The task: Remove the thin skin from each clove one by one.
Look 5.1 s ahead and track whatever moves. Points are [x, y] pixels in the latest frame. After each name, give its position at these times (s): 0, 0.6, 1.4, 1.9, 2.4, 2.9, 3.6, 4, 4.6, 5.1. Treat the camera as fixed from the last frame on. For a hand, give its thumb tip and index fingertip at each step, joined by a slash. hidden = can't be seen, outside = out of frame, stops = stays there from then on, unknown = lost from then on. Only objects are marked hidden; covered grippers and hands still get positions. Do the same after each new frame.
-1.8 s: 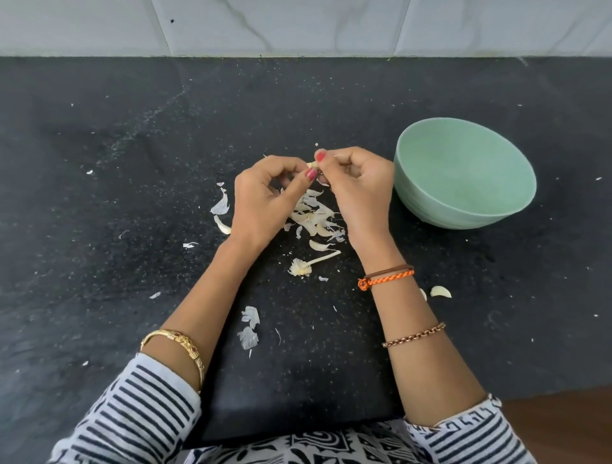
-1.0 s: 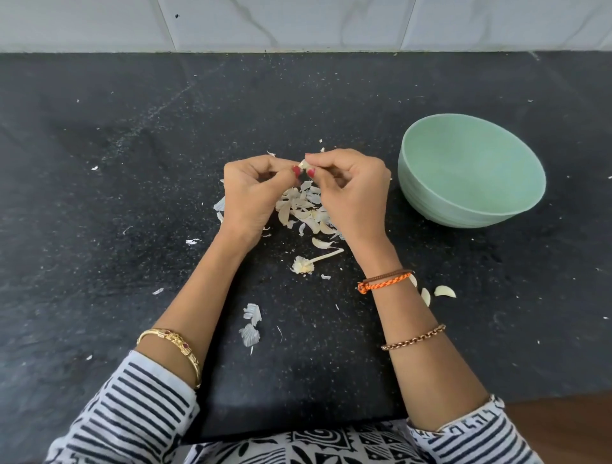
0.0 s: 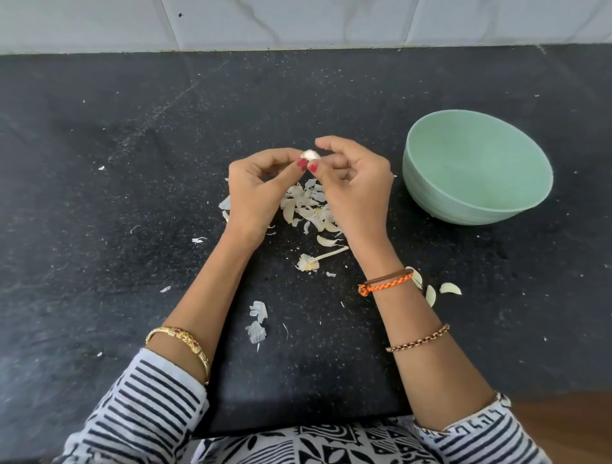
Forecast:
garlic clove: [310, 156] [308, 159] [313, 168] [311, 160] [311, 166] [317, 162] [313, 163] [312, 166] [316, 156] [313, 164]
left hand: [305, 161]/[309, 154] [302, 168]/[310, 170] [293, 171]/[305, 174] [300, 159]/[296, 155] [304, 173]/[303, 160] [307, 165]/[316, 163] [305, 166]/[313, 164] [301, 170]/[310, 172] [304, 166]/[297, 153] [303, 167]/[290, 137]
right hand: [314, 160]/[314, 146] [319, 159]/[312, 154] [314, 175]/[313, 171] [318, 163]/[312, 160] [321, 164]/[313, 167] [325, 163]/[318, 151] [323, 164]/[313, 149] [322, 167]/[316, 162] [318, 162]/[315, 148] [318, 165]/[313, 154]

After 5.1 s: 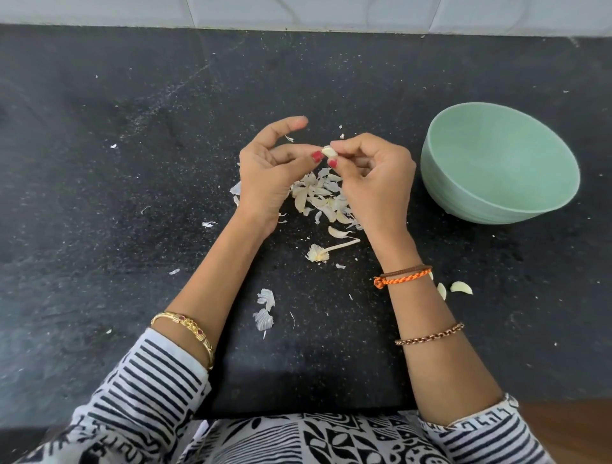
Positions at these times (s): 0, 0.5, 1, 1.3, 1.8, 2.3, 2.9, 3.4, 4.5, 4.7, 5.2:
garlic clove: [329, 152] [318, 155] [343, 142] [331, 149] [332, 156] [327, 156] [336, 147] [333, 156] stops
left hand: [318, 155]/[307, 123] [311, 155]/[295, 121] [320, 149]/[328, 163] [322, 153]/[321, 138] [323, 161]/[317, 145] [318, 162]/[293, 143] [327, 151]/[326, 145] [328, 154]/[323, 146] [320, 154]/[317, 141] [323, 156]/[322, 145] [326, 155]/[328, 148]
right hand: [334, 154]/[330, 142] [328, 156]/[323, 155] [340, 148]/[335, 132] [338, 153]/[332, 138] [339, 157]/[332, 143] [332, 157]/[324, 150] [338, 155]/[334, 141] [326, 166]/[327, 151] [319, 167]/[322, 155] [318, 171]/[323, 158] [322, 167]/[328, 155]

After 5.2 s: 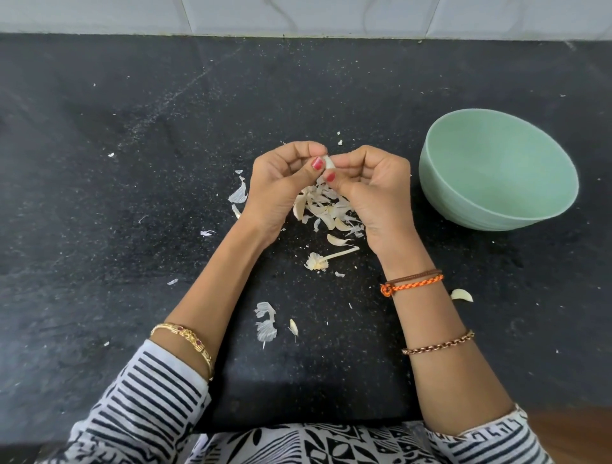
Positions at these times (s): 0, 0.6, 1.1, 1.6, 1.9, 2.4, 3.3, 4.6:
garlic clove: [328, 164] [330, 159] [328, 164] [349, 144] [335, 165] [329, 169] [320, 164] [340, 155]
left hand: [324, 163]/[326, 156] [326, 162]/[333, 156] [323, 174]/[324, 183] [295, 163]/[290, 175] [328, 163]/[325, 167] [326, 163]/[335, 161] [305, 162]/[299, 192] [295, 160]/[289, 176]
right hand: [320, 175]/[326, 164] [338, 159]/[329, 148] [337, 158]/[327, 153] [352, 147]/[342, 138] [341, 162]/[327, 155] [341, 162]/[329, 160] [329, 155]/[321, 159] [346, 155]/[333, 148]

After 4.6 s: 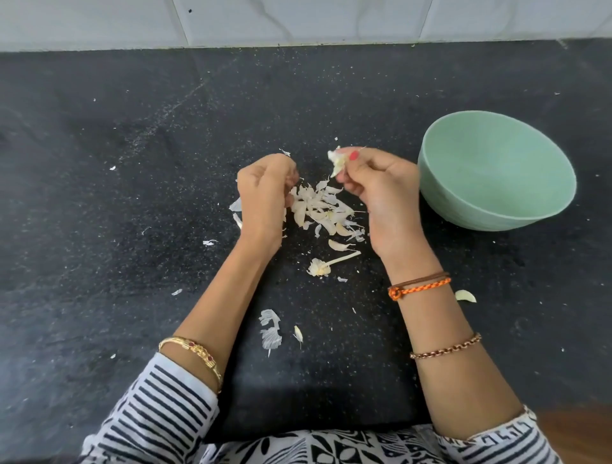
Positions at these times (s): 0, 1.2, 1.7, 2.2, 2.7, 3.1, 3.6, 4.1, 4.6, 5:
garlic clove: [338, 162] [331, 172] [335, 177] [334, 176] [335, 180] [341, 174] [334, 169] [338, 168] [333, 171] [328, 165]
left hand: [294, 167]/[288, 184] [317, 154]/[313, 196] [324, 170]/[335, 174] [326, 166]/[336, 158] [320, 179]/[329, 182] [306, 172]/[305, 190] [339, 170]/[336, 163] [333, 165]/[338, 156] [328, 167]/[330, 152] [337, 171]/[335, 160]
right hand: [344, 161]/[331, 154] [336, 160]/[330, 164] [340, 159]/[337, 165] [337, 160]/[334, 169] [333, 165]/[334, 173] [339, 163]/[335, 155] [342, 157]/[339, 151] [344, 157]/[340, 146] [336, 165]/[334, 152] [337, 160]/[330, 151]

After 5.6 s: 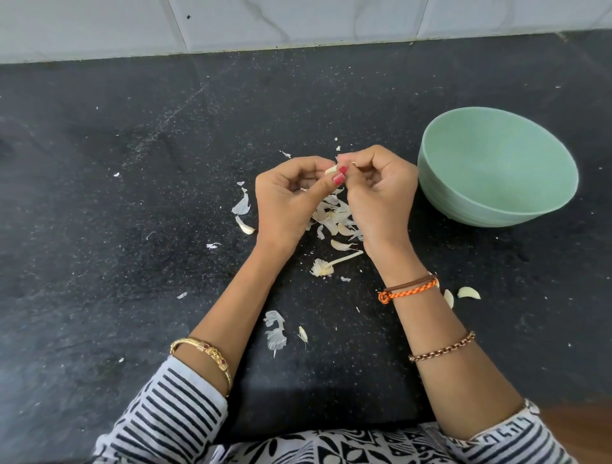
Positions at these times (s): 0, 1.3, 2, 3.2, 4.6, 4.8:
garlic clove: [333, 170] [337, 169] [345, 166] [328, 158] [318, 155] [321, 159]
left hand: [339, 174]/[336, 165] [328, 152]/[342, 178] [333, 159]/[342, 175] [309, 153]/[319, 164] [305, 155]/[313, 148] [312, 159]/[320, 146]
right hand: [341, 167]/[337, 163] [351, 151]/[340, 167] [358, 158]/[352, 156] [363, 152]/[361, 141] [344, 166]/[325, 149] [326, 158]/[321, 143]

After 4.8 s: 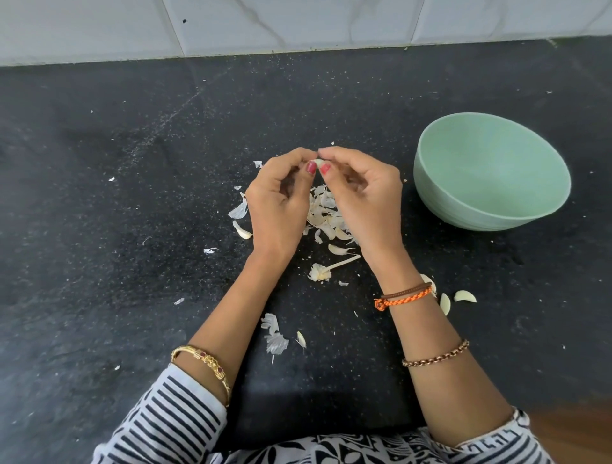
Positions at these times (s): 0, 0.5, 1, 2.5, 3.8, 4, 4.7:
garlic clove: [318, 164] [323, 166] [329, 163] [337, 161] [327, 171] [329, 175] [338, 164]
left hand: [309, 164]/[317, 151] [308, 167]/[308, 148] [317, 162]/[324, 154] [310, 162]/[320, 165] [322, 165]/[331, 166] [320, 171]/[331, 174] [311, 160]/[313, 192]
right hand: [324, 162]/[318, 148] [330, 169]/[322, 153] [336, 163]/[333, 160] [331, 163]/[326, 153] [327, 172]/[325, 165] [330, 172]/[324, 168] [334, 162]/[326, 148]

